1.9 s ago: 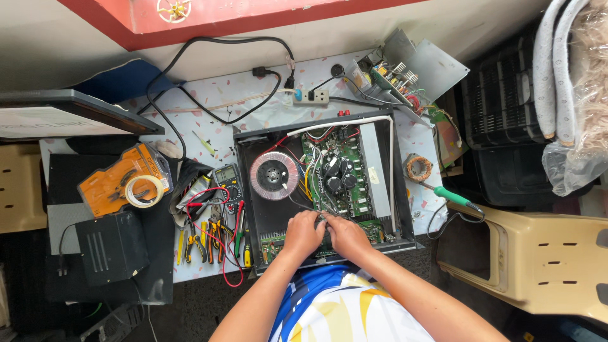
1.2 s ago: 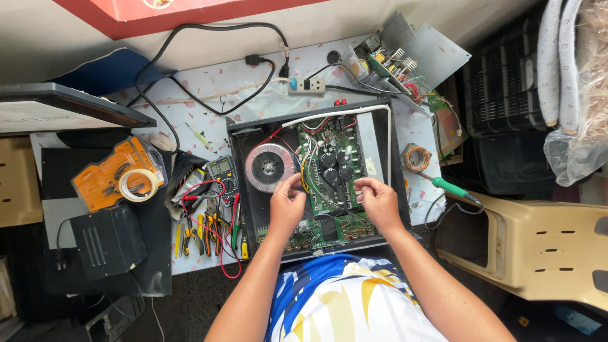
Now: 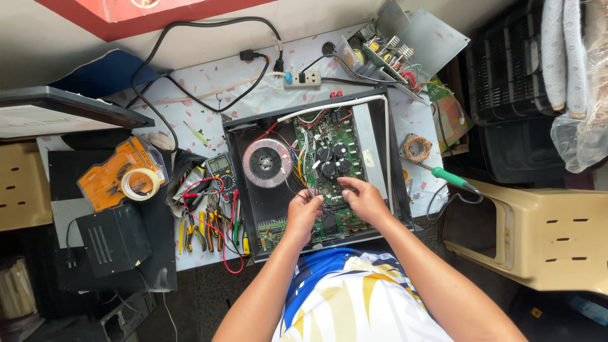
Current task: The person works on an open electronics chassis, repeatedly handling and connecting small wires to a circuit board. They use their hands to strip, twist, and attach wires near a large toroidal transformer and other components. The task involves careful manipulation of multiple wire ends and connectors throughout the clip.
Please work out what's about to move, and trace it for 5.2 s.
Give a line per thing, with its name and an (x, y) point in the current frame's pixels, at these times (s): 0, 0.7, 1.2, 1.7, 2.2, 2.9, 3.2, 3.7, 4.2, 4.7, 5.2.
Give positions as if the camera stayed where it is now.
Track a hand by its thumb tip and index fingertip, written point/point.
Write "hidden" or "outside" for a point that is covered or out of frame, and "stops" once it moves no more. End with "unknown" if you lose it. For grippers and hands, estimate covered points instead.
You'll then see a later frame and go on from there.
thin gray cable with white connector: (312, 198) (317, 198) (316, 198) (312, 201) (313, 200) (315, 199) (309, 199) (328, 192) (352, 185) (365, 170) (365, 169)
thin black wire with white connector: (295, 190) (294, 192) (294, 193) (284, 195) (285, 197) (295, 187) (297, 191) (323, 187) (326, 185) (317, 168) (329, 157)
left hand: (321, 198)/(319, 192) (323, 200)/(318, 194) (323, 202)/(319, 192) (304, 195)/(303, 189) (308, 193)/(307, 195) (302, 186)/(301, 186) (306, 197)/(303, 192) (332, 194)/(329, 185) (327, 184)/(330, 180) (327, 165)/(328, 163) (330, 149)/(336, 149)
right hand: (345, 193)/(338, 180) (353, 202)/(334, 196) (348, 201)/(333, 194) (345, 184)/(333, 180) (327, 186)/(316, 181) (339, 172)/(340, 171) (351, 167)/(352, 160) (341, 172)/(328, 170) (357, 164)/(360, 150) (367, 150)/(363, 143) (369, 149)/(364, 142)

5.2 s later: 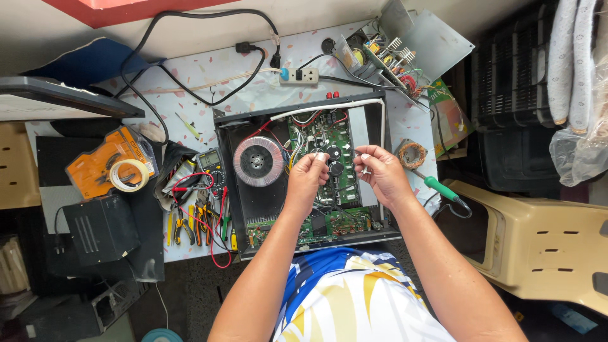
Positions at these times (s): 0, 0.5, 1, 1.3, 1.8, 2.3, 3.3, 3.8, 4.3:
thin gray cable with white connector: (356, 177) (356, 171) (354, 172) (347, 177) (329, 175) (322, 169) (308, 171) stops
thin black wire with white connector: (320, 163) (338, 171) (337, 175) (332, 178) (321, 176) (289, 162) stops
left hand: (322, 155)/(328, 155) (352, 176)/(346, 167) (350, 184)/(341, 171) (344, 186)/(337, 175) (324, 180)/(323, 174) (287, 155)/(288, 144) (286, 150)/(285, 138) stops
right hand: (362, 157)/(358, 149) (356, 156)/(354, 150) (355, 159)/(354, 154) (346, 161)/(344, 157) (330, 155)/(326, 152) (316, 138)/(314, 135) (303, 142)/(301, 139) stops

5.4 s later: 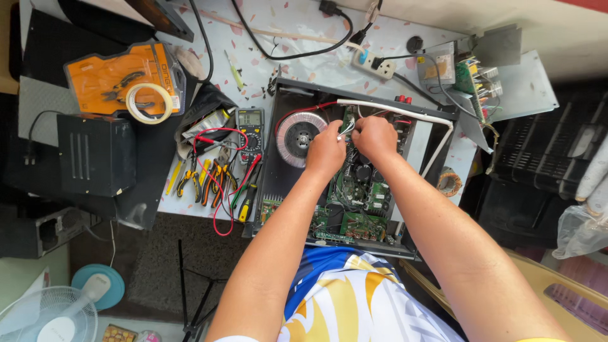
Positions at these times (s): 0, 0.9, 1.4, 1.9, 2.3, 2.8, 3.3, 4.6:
thin black wire with white connector: (339, 146) (357, 161) (372, 165) (379, 170) (380, 173) (382, 173) (387, 174) (383, 156)
left hand: (341, 137)/(342, 122) (347, 148)/(359, 128) (365, 167)/(370, 163) (374, 176)/(374, 169) (374, 177)/(374, 170) (377, 178)/(378, 172) (384, 182)/(387, 178) (380, 161)/(383, 157)
right hand: (355, 133)/(356, 132) (365, 162)/(362, 149) (385, 162)/(384, 153) (389, 164)/(395, 151) (388, 165)/(394, 153) (391, 164)/(396, 150) (395, 164)/(399, 156) (387, 145)/(388, 142)

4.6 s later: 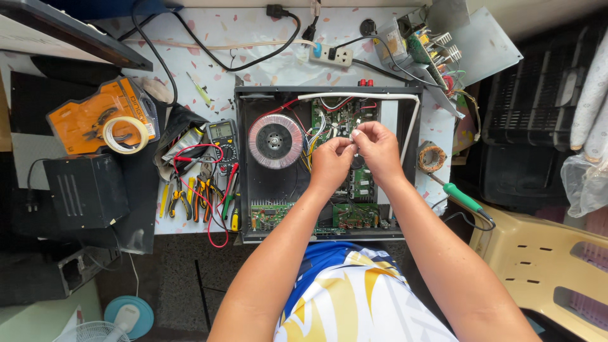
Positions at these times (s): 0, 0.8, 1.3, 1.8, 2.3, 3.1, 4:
thin black wire with white connector: (353, 143) (342, 125) (343, 121) (340, 134) (334, 133) (332, 131) (345, 156)
left hand: (352, 148)/(354, 144) (340, 129)/(337, 131) (344, 125)/(341, 128) (338, 136)/(338, 124) (330, 134)/(326, 126) (330, 132)/(325, 126) (332, 142)/(332, 129)
right hand: (354, 131)/(356, 128) (356, 116)/(352, 112) (349, 106)/(352, 112) (365, 124)/(362, 129) (352, 115)/(354, 118) (348, 112)/(348, 111) (361, 139)/(356, 134)

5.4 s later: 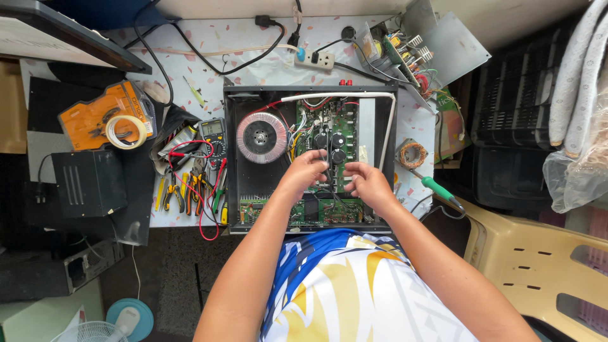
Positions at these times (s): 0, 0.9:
left hand: (325, 166)/(324, 154) (304, 159)/(306, 148)
right hand: (354, 177)/(345, 167) (335, 187)/(333, 185)

